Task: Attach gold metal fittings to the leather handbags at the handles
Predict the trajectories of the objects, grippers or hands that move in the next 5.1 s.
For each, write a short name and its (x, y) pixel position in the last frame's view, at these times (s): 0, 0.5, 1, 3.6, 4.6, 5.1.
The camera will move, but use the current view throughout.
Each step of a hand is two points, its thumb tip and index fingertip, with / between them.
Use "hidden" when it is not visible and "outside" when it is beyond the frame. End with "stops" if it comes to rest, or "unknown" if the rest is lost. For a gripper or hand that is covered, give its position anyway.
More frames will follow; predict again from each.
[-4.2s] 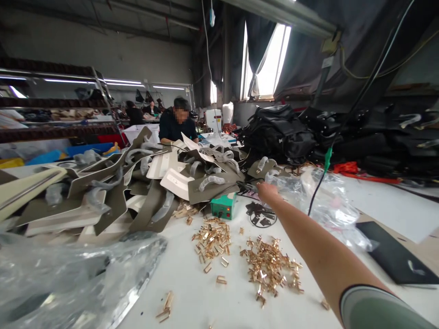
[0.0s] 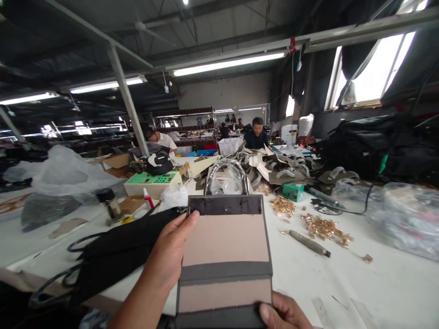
black leather handbag panel with beige lining: (225, 259) (244, 268) (260, 281) (253, 301) (259, 275) (258, 269)
left hand: (201, 213)/(206, 208) (219, 218)/(224, 218) (232, 219)/(236, 214) (222, 243)/(227, 237) (240, 247)/(242, 248) (244, 253)/(243, 252)

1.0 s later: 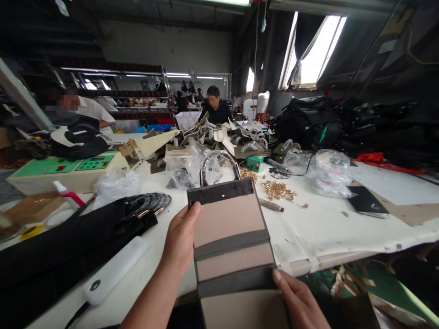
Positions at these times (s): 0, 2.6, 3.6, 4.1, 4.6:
black leather handbag panel with beige lining: (235, 256) (228, 273) (231, 246) (229, 241) (229, 249)
left hand: (200, 202)/(204, 196) (190, 230)/(195, 220) (211, 226)/(212, 226) (215, 231)/(213, 228) (211, 241)/(217, 232)

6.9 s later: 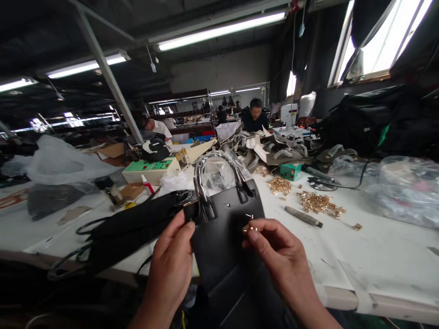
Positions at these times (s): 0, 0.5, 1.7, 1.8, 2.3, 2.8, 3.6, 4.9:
black leather handbag panel with beige lining: (230, 251) (248, 256) (243, 280) (243, 281) (243, 278) (252, 272) (252, 271) (252, 263)
small gold metal clasp fitting: (250, 228) (241, 224) (235, 241) (234, 242) (228, 250) (234, 255) (240, 252) (229, 238)
left hand: (195, 219)/(193, 205) (232, 231)/(228, 218) (219, 247)/(215, 241) (220, 249)/(220, 244) (218, 250)/(218, 242) (227, 258)/(225, 247) (234, 257)/(235, 246) (224, 234)/(223, 231)
right hand: (251, 234)/(250, 226) (241, 227)/(240, 228) (236, 242)/(237, 243) (235, 243)/(236, 243) (230, 254)/(230, 257) (237, 263)/(235, 262) (241, 257)/(240, 250) unknown

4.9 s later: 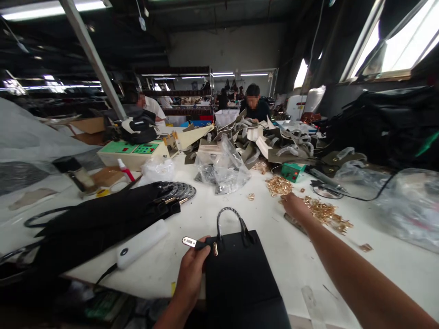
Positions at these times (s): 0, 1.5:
black leather handbag panel with beige lining: (240, 283) outside
small gold metal clasp fitting: (215, 249) (216, 311)
left hand: (210, 245)/(209, 238) (201, 289)/(204, 282)

